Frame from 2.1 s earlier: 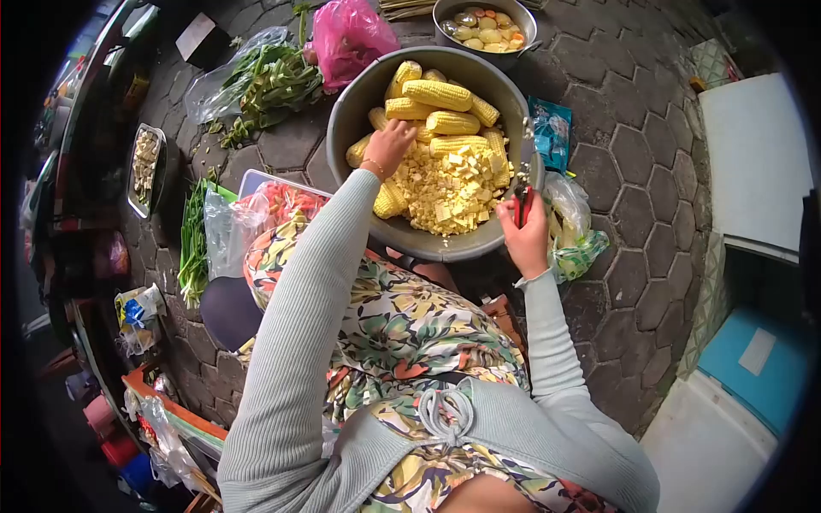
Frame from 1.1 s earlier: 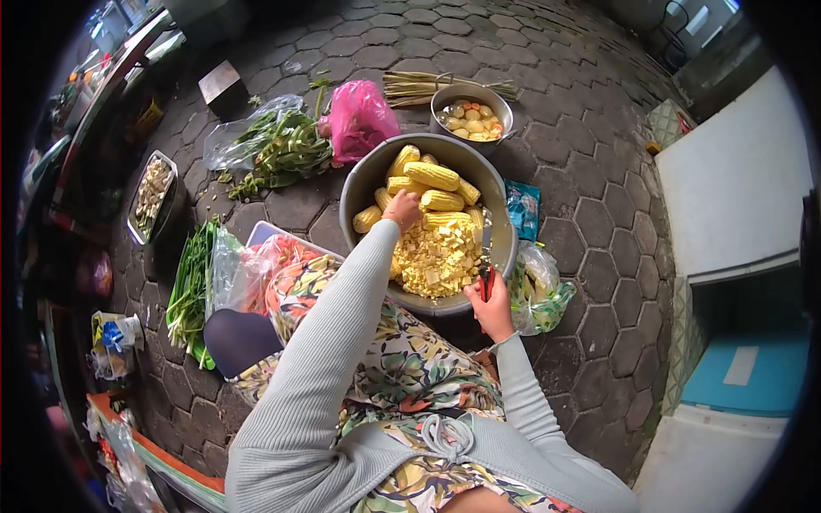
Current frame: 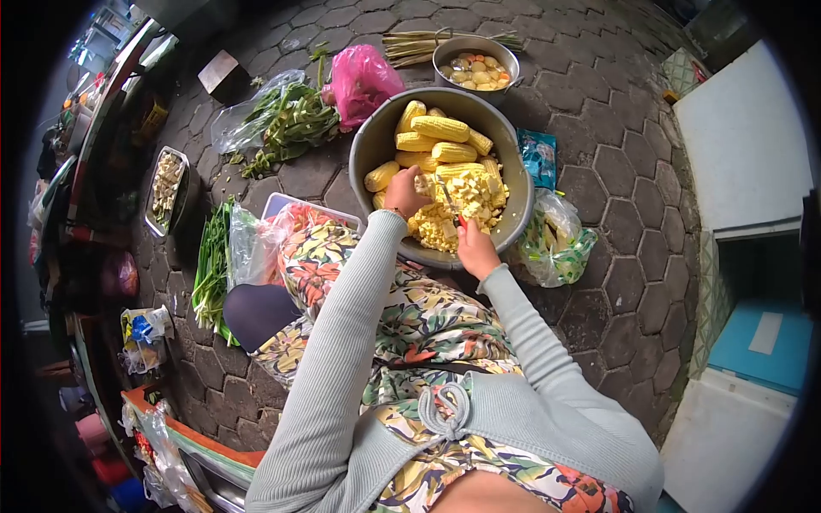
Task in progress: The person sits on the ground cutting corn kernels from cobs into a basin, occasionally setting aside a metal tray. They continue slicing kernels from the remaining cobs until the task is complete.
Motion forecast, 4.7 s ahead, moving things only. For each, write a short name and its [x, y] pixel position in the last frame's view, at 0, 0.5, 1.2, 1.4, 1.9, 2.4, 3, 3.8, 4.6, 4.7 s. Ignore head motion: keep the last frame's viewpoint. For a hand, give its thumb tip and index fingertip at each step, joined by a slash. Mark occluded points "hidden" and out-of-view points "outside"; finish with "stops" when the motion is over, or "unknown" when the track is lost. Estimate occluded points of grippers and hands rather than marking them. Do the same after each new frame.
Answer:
red-handled knife: [457, 214] [442, 207] [438, 217] [435, 214] [455, 224] [436, 210] [434, 207] [448, 222] [443, 221] [442, 220]
left hand: [429, 199]/[419, 172] [429, 199]/[420, 181] [424, 205]/[414, 189] [425, 206]/[415, 189] [409, 204]/[410, 187] [419, 202]/[407, 190] [421, 204]/[413, 192] [426, 206]/[420, 192] stops
right hand: [460, 227]/[465, 229] [446, 221]/[453, 218] [445, 229]/[447, 223] [443, 222]/[445, 221] [461, 240]/[464, 240] [440, 221]/[448, 218] [441, 220]/[446, 216] [455, 232]/[457, 230] [450, 228]/[452, 228] [450, 228]/[452, 227]

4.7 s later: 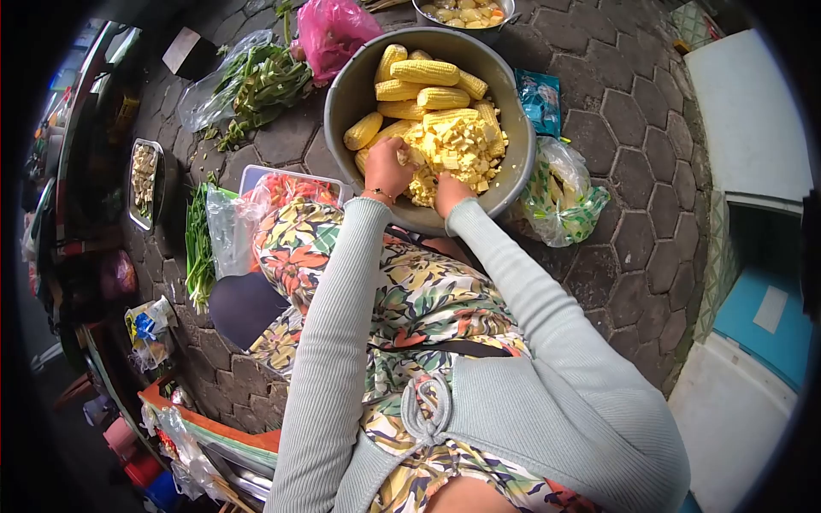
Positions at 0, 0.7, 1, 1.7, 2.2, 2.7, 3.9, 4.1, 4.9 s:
red-handled knife: [434, 176] [438, 166] [430, 168] [436, 177] [430, 166] [434, 175] [431, 166] [433, 168] [453, 174]
right hand: [443, 185]/[445, 182] [443, 181]/[453, 176] [437, 185]/[446, 180] [441, 189]/[447, 190] [435, 179]/[441, 179] [444, 181]/[446, 184] [439, 180]/[448, 176] [443, 185]/[449, 183] [461, 187]/[465, 181]

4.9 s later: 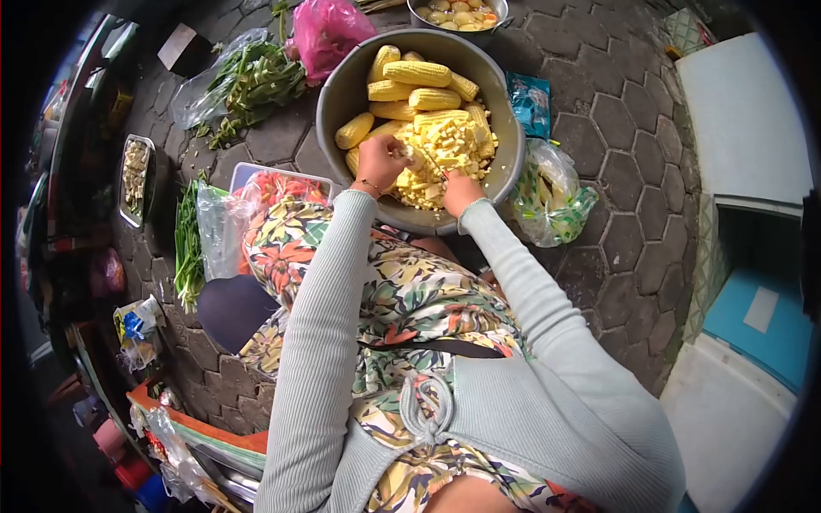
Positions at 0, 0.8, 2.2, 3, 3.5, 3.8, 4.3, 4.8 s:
left hand: [411, 161]/[400, 150] [394, 164]/[387, 151] [417, 175]/[410, 162] [412, 169]/[405, 152] [411, 171]/[401, 157] [411, 170]/[404, 156] [417, 177]/[405, 161] [406, 171]/[394, 161]

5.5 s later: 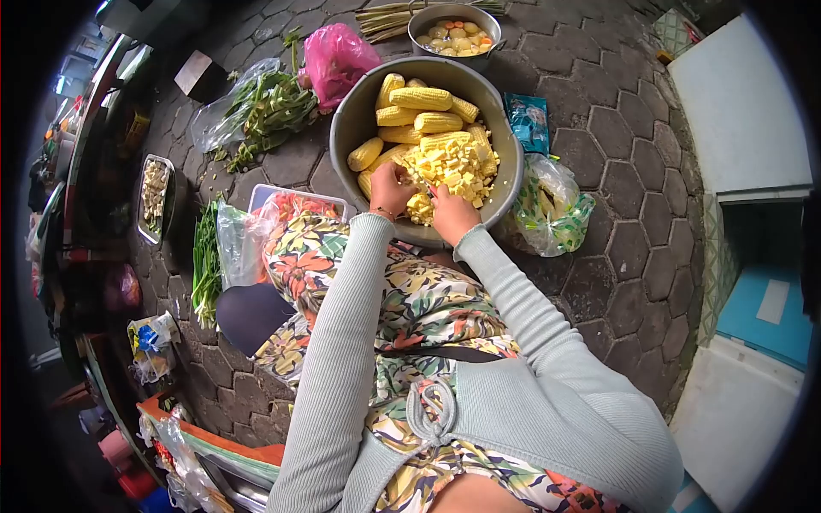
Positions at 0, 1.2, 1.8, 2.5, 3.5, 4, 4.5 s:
red-handled knife: [430, 191] [428, 198] [426, 195] [437, 185] [434, 186] [449, 190] [435, 186]
right hand: [437, 203]/[444, 199] [438, 210]/[442, 212] [435, 204]/[439, 204] [443, 198]/[450, 194] [444, 195]/[449, 196] [457, 196]/[464, 193] [443, 197]/[451, 194]

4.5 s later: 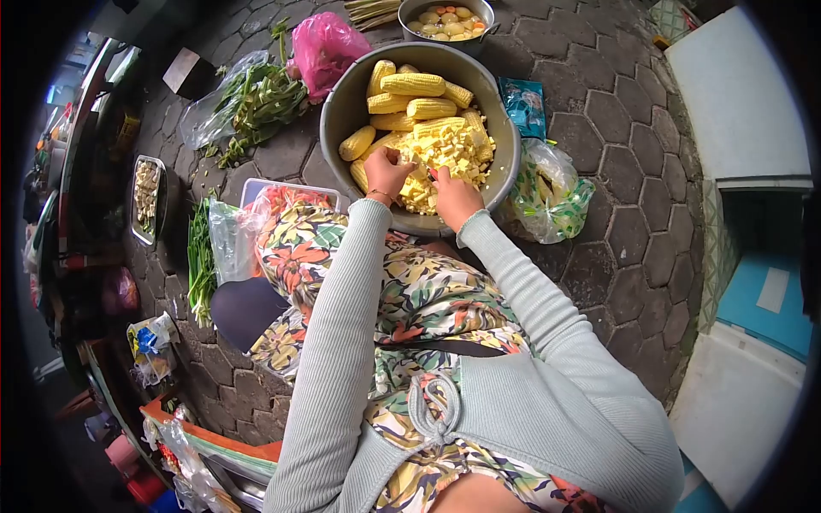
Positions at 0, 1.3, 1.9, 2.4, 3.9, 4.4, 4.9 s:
red-handled knife: [430, 173] [437, 177] [430, 167] [433, 166] [455, 177] [446, 175] [446, 175]
right hand: [438, 184]/[446, 181] [443, 189]/[452, 185] [444, 177]/[447, 173] [445, 178]/[449, 175] [460, 192]/[468, 186] [455, 188]/[462, 182] [455, 184]/[459, 185]

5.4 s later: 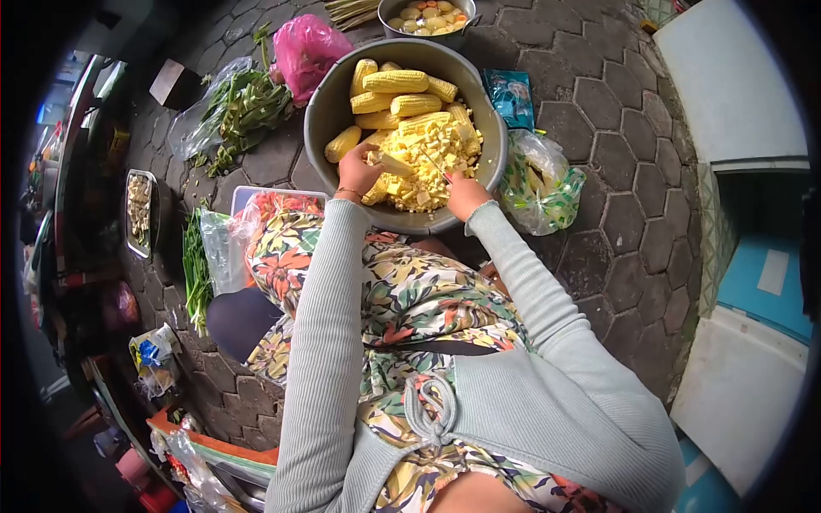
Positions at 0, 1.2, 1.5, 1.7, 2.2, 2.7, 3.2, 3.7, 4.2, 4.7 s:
red-handled knife: [445, 177] [427, 178] [429, 172] [431, 177] [424, 183] [424, 179] [427, 177] [425, 186] [423, 171] [426, 171]
left hand: [385, 166]/[375, 150] [390, 173]/[374, 168] [373, 167]/[364, 174] [374, 162]/[363, 177] [375, 160]/[374, 180] [387, 178]/[372, 164] [387, 173]/[372, 173] [381, 161]/[378, 180] [395, 169]/[379, 161] [389, 171]/[372, 168]
right hand: [450, 187]/[458, 183] [433, 183]/[437, 184] [437, 176]/[441, 175] [440, 187]/[446, 184] [430, 189]/[436, 188] [433, 184]/[437, 183] [437, 179]/[441, 181] [432, 188]/[437, 186] [431, 182]/[435, 180] [436, 177]/[439, 179]

